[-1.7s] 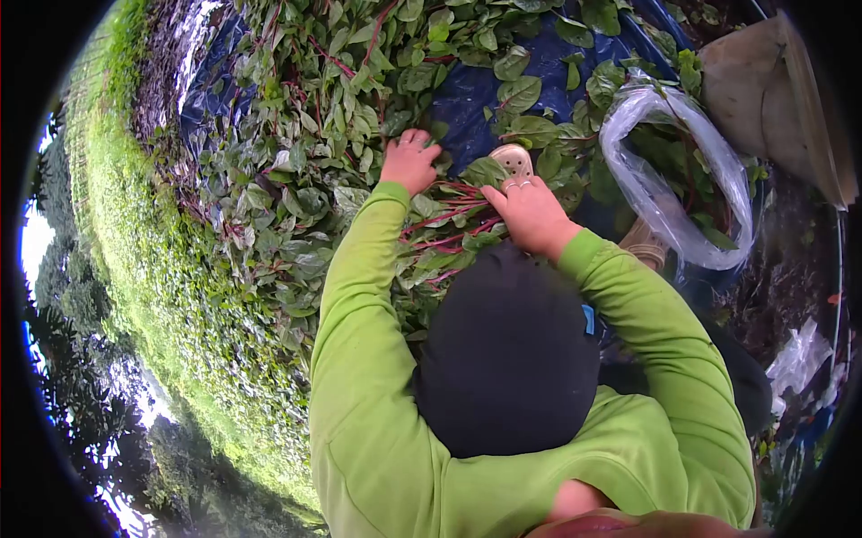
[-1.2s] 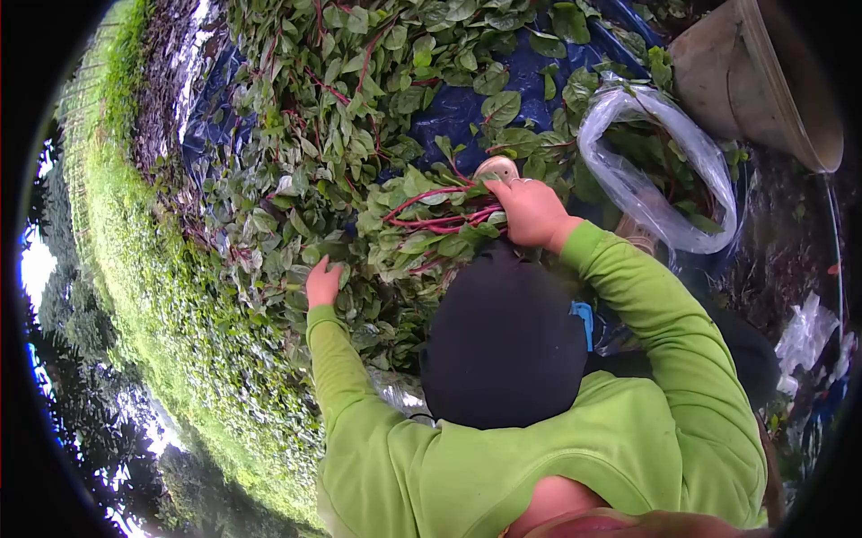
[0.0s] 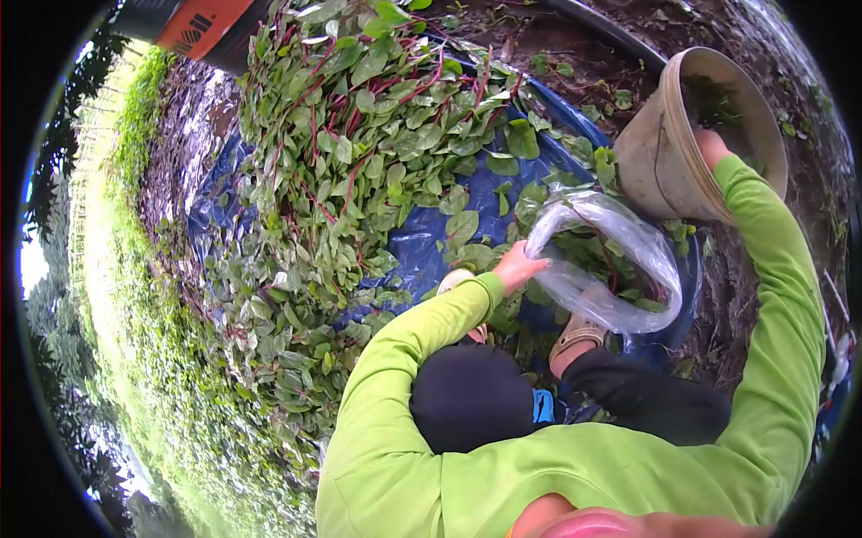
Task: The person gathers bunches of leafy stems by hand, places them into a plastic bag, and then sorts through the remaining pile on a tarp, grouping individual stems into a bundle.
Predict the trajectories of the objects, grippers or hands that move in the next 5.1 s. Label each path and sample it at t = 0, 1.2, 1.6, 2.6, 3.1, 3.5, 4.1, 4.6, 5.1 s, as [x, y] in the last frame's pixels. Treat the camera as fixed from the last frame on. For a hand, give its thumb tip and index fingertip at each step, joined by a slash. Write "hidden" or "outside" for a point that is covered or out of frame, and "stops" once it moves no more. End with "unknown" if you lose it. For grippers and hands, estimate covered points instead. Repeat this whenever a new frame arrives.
bunch of leafy red stems: [710, 108] [788, 211] [572, 193] [605, 187] [581, 202] [599, 204] [568, 232] [594, 252] hidden
clear plastic bag: [603, 262] [591, 258] [582, 281] [572, 269] [585, 258] [593, 238] [570, 236] [578, 236] [624, 243]
left hand: [550, 262]/[532, 246] [528, 253]/[528, 218] [526, 252]/[538, 229] [524, 223]/[530, 211] [542, 208]/[521, 178] [567, 184]/[572, 139] [519, 212]/[516, 169] [524, 184]/[533, 158] [562, 159]/[561, 162]
right hand: [686, 146]/[689, 146] [827, 171]/[823, 158] [625, 262]/[639, 205] [646, 241]/[643, 200] [626, 289]/[608, 278] [617, 284]/[614, 267] [596, 304]/[586, 295] [655, 281]/[650, 279] [732, 263]/[733, 268]

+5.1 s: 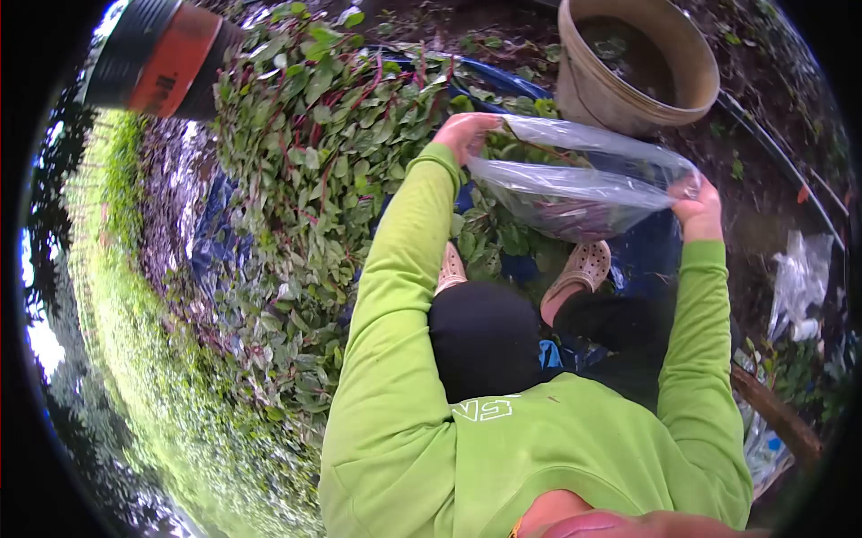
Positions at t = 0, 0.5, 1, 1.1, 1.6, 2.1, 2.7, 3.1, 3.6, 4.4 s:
clear plastic bag: [579, 178] [583, 191] [575, 154] stops
heap of leafy red stems: [317, 121] [317, 121] [317, 121] [317, 121] [317, 121] [317, 121] [347, 138] [335, 150] stops
left hand: [490, 113]/[491, 117] [422, 204]/[410, 182] [314, 317]/[309, 306] [303, 296]/[297, 284] [254, 172]/[250, 173] [242, 185]/[245, 194] [264, 196]/[265, 201] [264, 190]/[266, 195] [271, 189]/[275, 191] [276, 195]/[272, 189]
right hand: [691, 166]/[692, 169] [693, 166]/[688, 166] [691, 217]/[700, 218] [660, 258]/[670, 264] [589, 256]/[597, 255] [568, 217]/[572, 216] [435, 98]/[442, 104] [355, 71]/[365, 69] [361, 82]/[367, 83] [372, 56]/[371, 57]

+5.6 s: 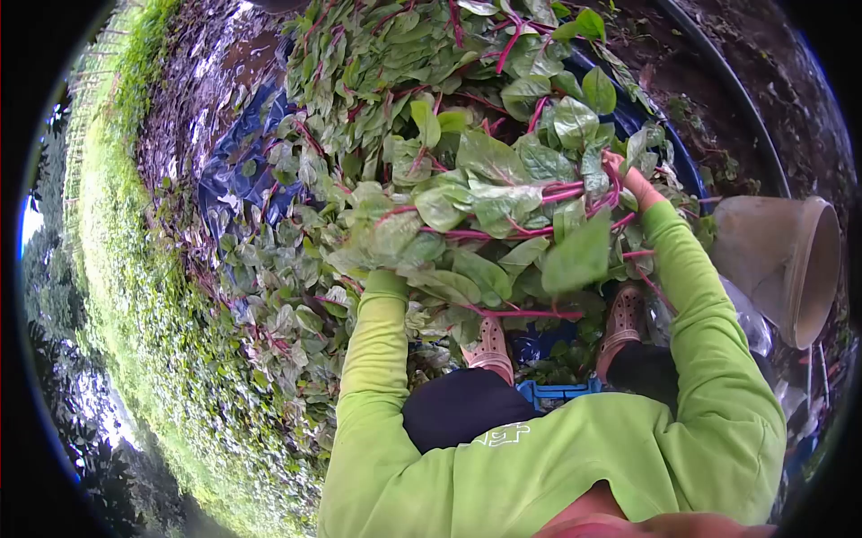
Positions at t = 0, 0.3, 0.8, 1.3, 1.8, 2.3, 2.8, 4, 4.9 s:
heap of leafy red stems: [492, 208] [498, 206] [521, 293] [659, 303] stops
small bundle of leafy red stems: hidden hidden hidden hidden [603, 335] [607, 403] [606, 383] [611, 403] [564, 437]
left hand: [403, 229]/[391, 218] [399, 227]/[384, 218] [315, 298]/[302, 296] [601, 240]/[595, 218] [580, 341]/[595, 334] [589, 273]/[592, 258] [555, 309]/[555, 300] [574, 270]/[583, 248] [502, 359]/[531, 319]
right hand: [587, 165]/[581, 154] [626, 148]/[623, 119] [520, 253]/[518, 184] [761, 317]/[760, 287] [611, 346]/[608, 333] [621, 401]/[624, 395] [616, 378]/[616, 379] [631, 389]/[630, 386] [602, 420]/[579, 423]

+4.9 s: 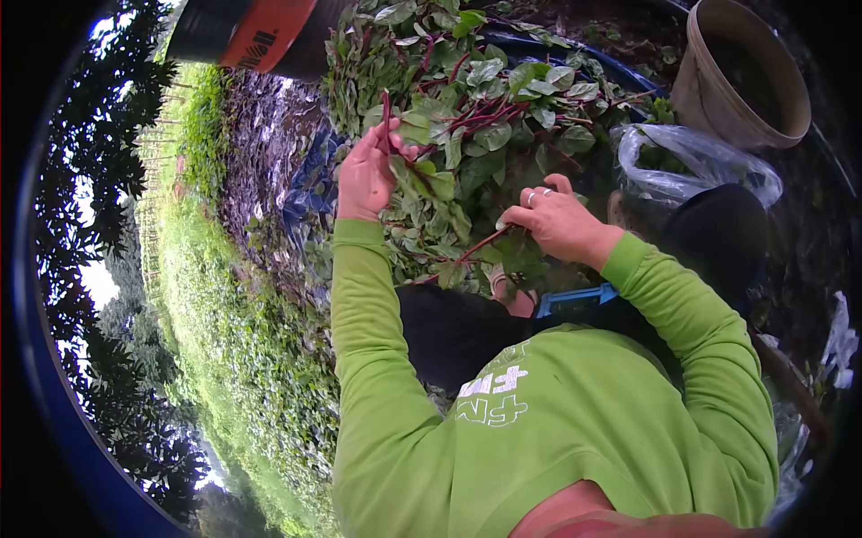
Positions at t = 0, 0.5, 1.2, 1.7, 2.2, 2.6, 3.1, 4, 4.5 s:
small bundle of leafy red stems: [496, 238] [512, 238] [531, 204] [517, 191] [519, 182] [512, 183] [511, 181] [505, 181] [504, 195]
left hand: [376, 131]/[393, 122] [511, 215]/[520, 195] [460, 121]/[456, 114] [509, 166]/[509, 146] [489, 135]/[487, 127] [470, 127]/[466, 118] [499, 175]/[509, 168] [487, 161]/[490, 155] [486, 185]/[502, 170]
right hand: [530, 222]/[503, 221] [533, 212]/[522, 209] [540, 196]/[535, 189] [529, 177]/[525, 169] [530, 169]/[523, 160] [527, 175]/[519, 169] [529, 166]/[521, 160] [520, 173]/[516, 169] [520, 187]/[513, 181]

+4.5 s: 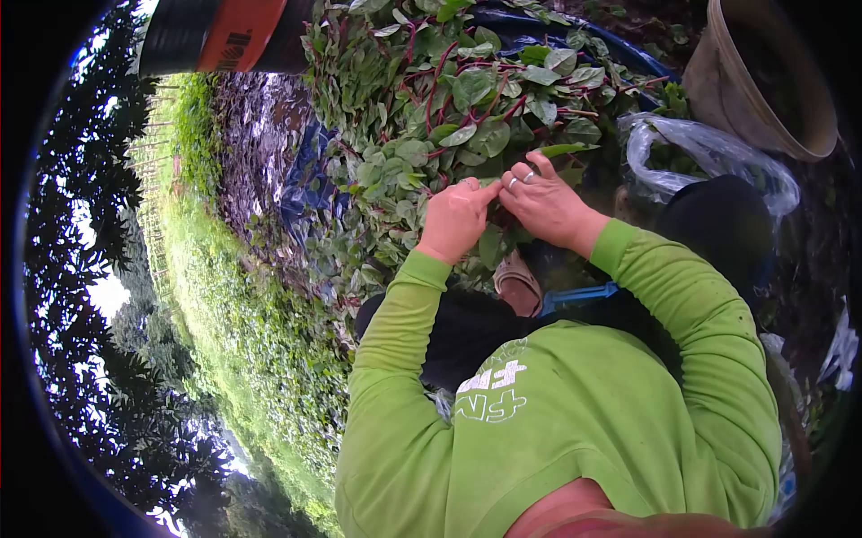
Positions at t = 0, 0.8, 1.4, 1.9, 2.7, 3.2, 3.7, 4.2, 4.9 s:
small bundle of leafy red stems: [501, 213] [503, 237] [529, 242] [515, 261] [505, 216] [492, 199] [520, 258] [534, 245] [517, 238]
left hand: [481, 201]/[498, 184] [470, 212]/[467, 226] [532, 204]/[534, 202] [390, 198]/[383, 201] [473, 154]/[476, 145] [469, 180]/[466, 162] [480, 187]/[482, 167] [465, 178]/[464, 161] [502, 215]/[510, 202]
right hand: [517, 204]/[510, 196] [520, 239]/[516, 235] [521, 265]/[515, 258] [526, 253]/[515, 250] [515, 197]/[515, 187] [513, 183]/[508, 175] [532, 250]/[529, 246] [544, 230]/[542, 228] [525, 221]/[521, 213]

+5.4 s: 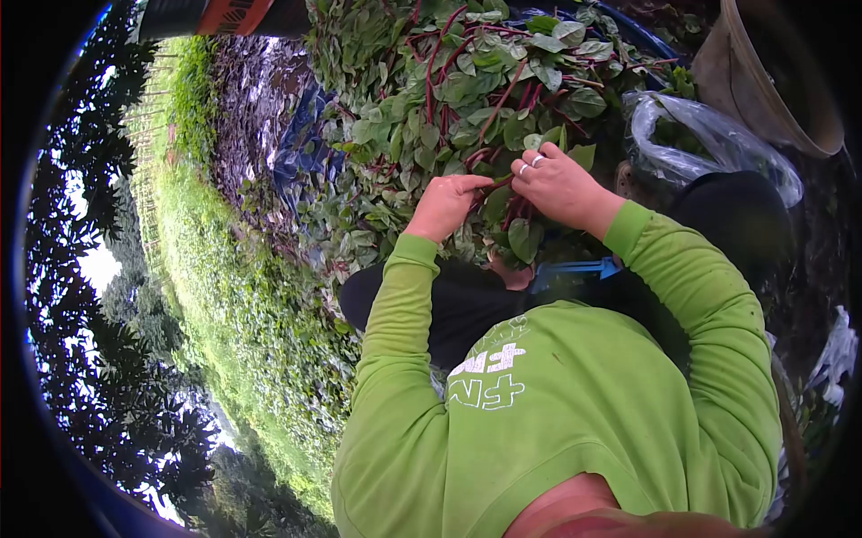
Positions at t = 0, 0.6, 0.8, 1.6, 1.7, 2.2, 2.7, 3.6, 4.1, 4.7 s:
small bundle of leafy red stems: [515, 202] [524, 221] [530, 218] [535, 170] [532, 174] [557, 193] [544, 189] [540, 221] [501, 168] [490, 152]
left hand: [474, 193]/[487, 181] [502, 143]/[499, 135] [519, 124]/[509, 112] [515, 104]/[516, 100] [501, 95]/[502, 89] [516, 126]/[506, 108] [504, 121]/[505, 106] [556, 229]/[538, 200] [449, 69]/[446, 54] [447, 69]/[440, 68]
right hand: [529, 192]/[528, 188] [538, 204]/[536, 201] [540, 197]/[541, 195] [551, 151]/[551, 145] [553, 157]/[552, 153] [577, 174]/[574, 167] [564, 166]/[566, 160] [558, 220]/[540, 193] [532, 147]/[529, 145] [518, 141]/[517, 138]

